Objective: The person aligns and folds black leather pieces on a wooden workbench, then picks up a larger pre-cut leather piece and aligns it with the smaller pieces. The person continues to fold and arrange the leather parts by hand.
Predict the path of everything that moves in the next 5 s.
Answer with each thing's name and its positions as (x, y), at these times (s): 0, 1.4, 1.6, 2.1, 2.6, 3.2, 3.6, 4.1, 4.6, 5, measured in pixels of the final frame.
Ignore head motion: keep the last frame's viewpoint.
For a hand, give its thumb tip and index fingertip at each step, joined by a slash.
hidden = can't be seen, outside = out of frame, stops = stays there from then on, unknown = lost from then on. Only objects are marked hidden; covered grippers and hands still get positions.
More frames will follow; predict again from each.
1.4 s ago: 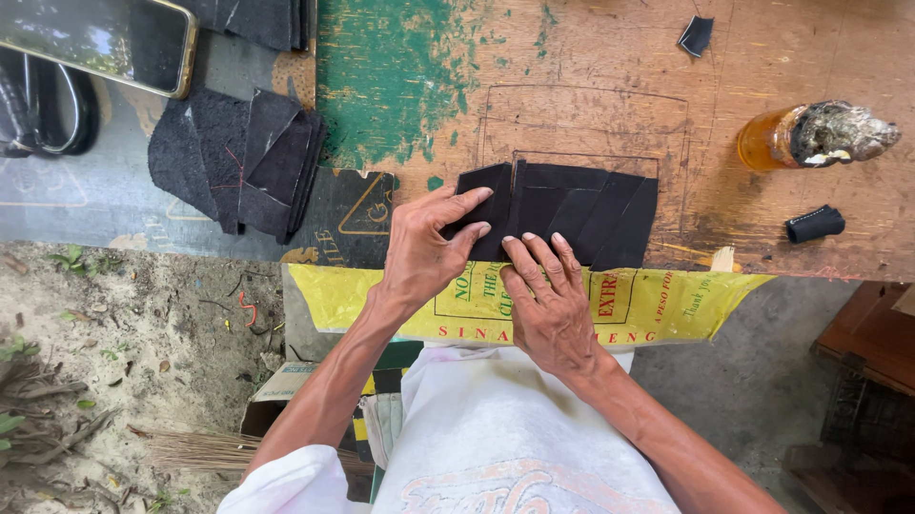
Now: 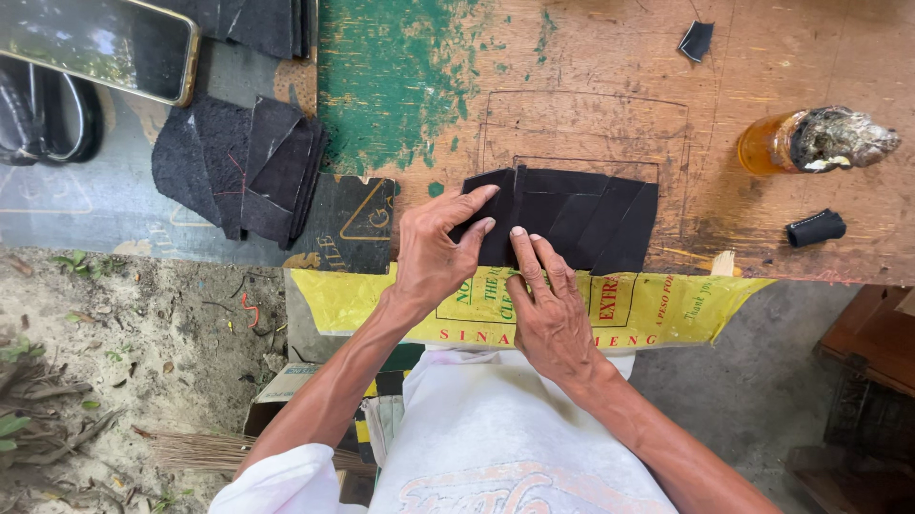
long black patchwork leather panel: (560, 220) (543, 246) (543, 245) (538, 250) (533, 258) (531, 257) (532, 253) (528, 252) stops
left hand: (486, 223)/(491, 187) (489, 242)/(490, 188) (490, 240)/(491, 191) (490, 239)/(486, 191) (493, 250)/(503, 203) (490, 243)/(492, 197) (490, 233)/(493, 194) (491, 232)/(492, 198) (492, 219)/(490, 190) (493, 213)/(488, 189)
right hand: (528, 303)/(519, 287) (524, 234)/(519, 183) (522, 236)/(516, 186) (519, 240)/(511, 174) (520, 254)/(510, 180) (516, 247)/(511, 176) (516, 236)/(511, 171) (514, 233)/(520, 175) (511, 232)/(514, 170) (507, 224)/(517, 165)

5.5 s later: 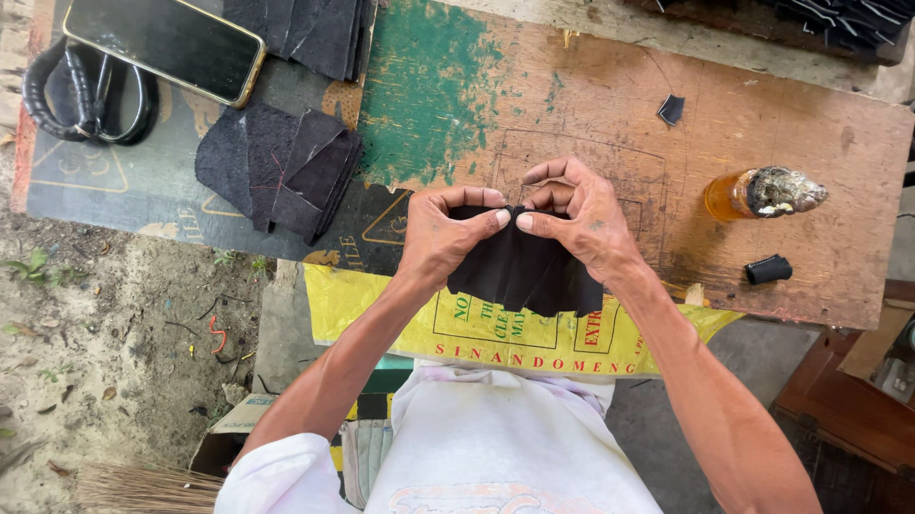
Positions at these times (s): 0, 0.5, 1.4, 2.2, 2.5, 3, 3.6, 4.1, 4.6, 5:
long black patchwork leather panel: (525, 263) (522, 266) (535, 212) (553, 194) (541, 203) (558, 195) (566, 187) stops
small square black scrap: (671, 109) (671, 109) (671, 109) (671, 109) (671, 109) (671, 109) (671, 109) (671, 109) (668, 127) (580, 259)
left hand: (504, 217)/(502, 202) (504, 221)/(502, 207) (515, 190)/(490, 125) (485, 200)/(489, 171) (469, 214)/(474, 181) (414, 159)/(394, 113) (497, 194)/(490, 176) (472, 161)/(470, 129) (479, 169)/(479, 139) (578, 250)/(583, 246)
right hand: (522, 224)/(530, 180) (518, 226)/(527, 181) (545, 198)/(557, 167) (507, 227)/(502, 203) (586, 195)/(569, 162) (658, 213)/(678, 160) (535, 225)/(529, 163) (674, 178)/(679, 149) (695, 99)/(682, 89) (614, 249)/(621, 244)

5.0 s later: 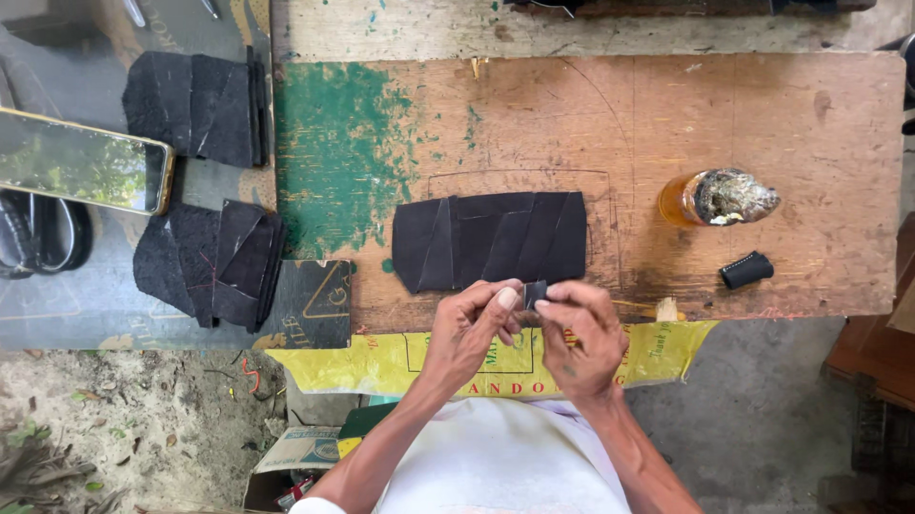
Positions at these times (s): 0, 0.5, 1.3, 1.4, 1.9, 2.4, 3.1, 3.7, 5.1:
small square black scrap: (533, 294) (536, 243) hidden hidden hidden hidden hidden hidden hidden
left hand: (512, 301)/(521, 291) (545, 251)/(547, 254) (563, 229)/(553, 232) (567, 229)/(563, 229) (539, 246)/(523, 256) (525, 261)/(509, 273) (458, 243)/(448, 257) (467, 202)/(457, 217) (468, 240)/(459, 255)
right hand: (542, 302)/(543, 302) (583, 260)/(583, 247) (585, 255)/(587, 244) (589, 254)/(589, 243) (556, 242)/(559, 226) (566, 245)/(569, 223) (483, 222)/(478, 210) (491, 213)/(486, 201) (495, 216)/(490, 204)

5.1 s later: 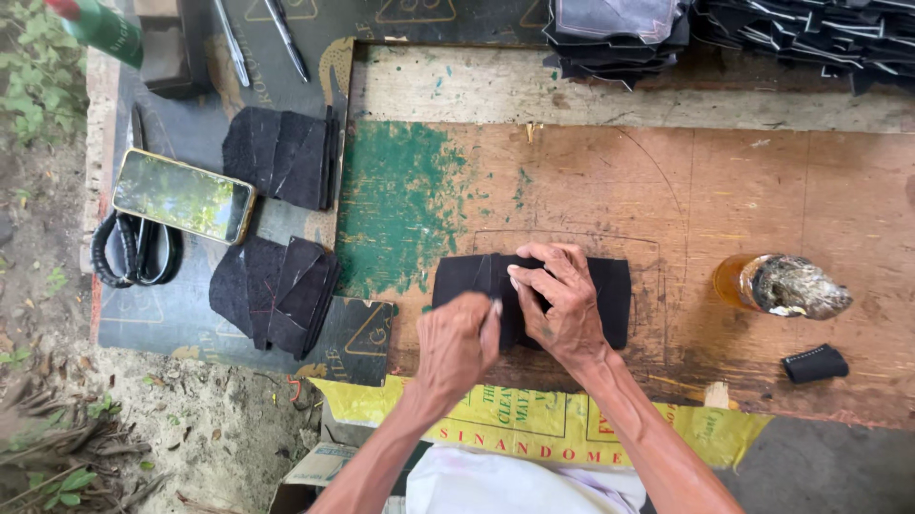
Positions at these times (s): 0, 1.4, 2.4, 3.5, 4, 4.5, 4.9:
long black patchwork leather panel: (515, 300) (515, 300) (515, 300) (515, 300) (521, 314) (522, 308) (523, 335)
left hand: (492, 301)/(481, 316) (462, 300)/(445, 310) (453, 303)/(438, 305) (444, 330)/(426, 335) (442, 293)/(426, 294) (451, 298)/(438, 296) (476, 349)/(465, 354)
right hand: (520, 282)/(515, 270) (487, 311)/(483, 275) (474, 314)/(475, 279) (484, 305)/(483, 261) (483, 431)/(477, 403) (583, 316)/(598, 275) (536, 316)/(536, 306)

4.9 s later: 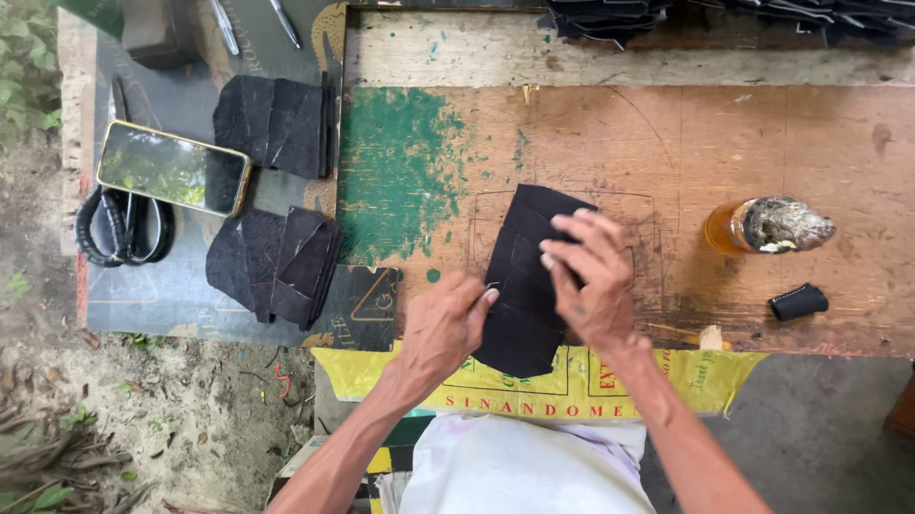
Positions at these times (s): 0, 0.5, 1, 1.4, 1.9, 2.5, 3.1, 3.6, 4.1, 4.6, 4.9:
long black patchwork leather panel: (532, 280) (530, 282) (530, 286) (530, 286) (530, 286) (532, 286) (532, 286) outside outside outside outside
small square black scrap: (490, 288) hidden hidden hidden hidden (497, 363) (471, 284) (451, 246) (432, 207) (412, 167) (495, 182)
left hand: (490, 292)/(479, 298) (515, 258)/(497, 269) (516, 259)/(500, 270) (518, 256)/(503, 261) (454, 334)/(461, 338) (495, 370)/(488, 383) (472, 292)/(462, 303) outside outside (418, 167)/(407, 166) (498, 184)/(490, 184)
right hand: (547, 255)/(547, 245) (538, 268)/(540, 260) (540, 271)/(542, 265) (542, 272)/(544, 264) (532, 277)/(537, 233) (575, 258)/(596, 194) (583, 267)/(590, 220) outside (583, 320)/(604, 321) (819, 298)/(852, 268) (748, 272)/(787, 248)

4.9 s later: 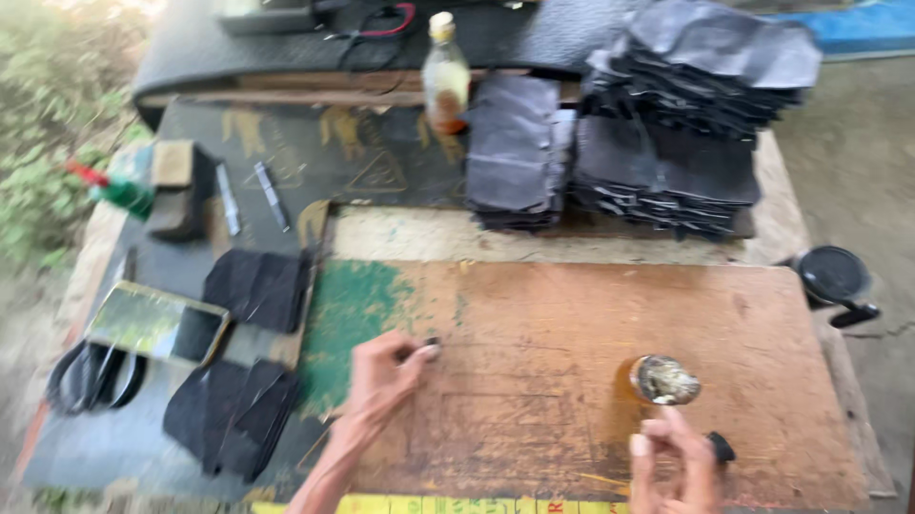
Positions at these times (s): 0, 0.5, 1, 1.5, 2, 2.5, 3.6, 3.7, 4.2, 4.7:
small square black scrap: (432, 344) (458, 341) stops
wide rounded black leather piece: (204, 407) (204, 407) (204, 407) (221, 392) (363, 416) (415, 445) (464, 427) (487, 421) (637, 442) (591, 477)
bunch of small black leather pieces: (262, 414) (262, 414) (262, 414) (270, 374) (418, 397) (460, 439) (463, 471) (463, 471) (469, 434) (463, 440)
left hand: (429, 350)/(422, 350) (291, 412)/(293, 391) (144, 419)/(126, 398) (175, 436)/(149, 411) (177, 443)/(163, 422) (375, 484)/(362, 444) (409, 431)/(432, 406) (436, 443)/(450, 428) (488, 484)/(483, 469) (460, 439)/(444, 444)
right hand: (641, 435)/(666, 413) (515, 459)/(516, 432) (305, 409)/(318, 363) (265, 380)/(311, 319) (410, 434)/(441, 364) (469, 471)/(465, 456) (507, 475)/(507, 433) (517, 471)/(521, 433) (609, 504)/(632, 484) (544, 511)/(572, 472)

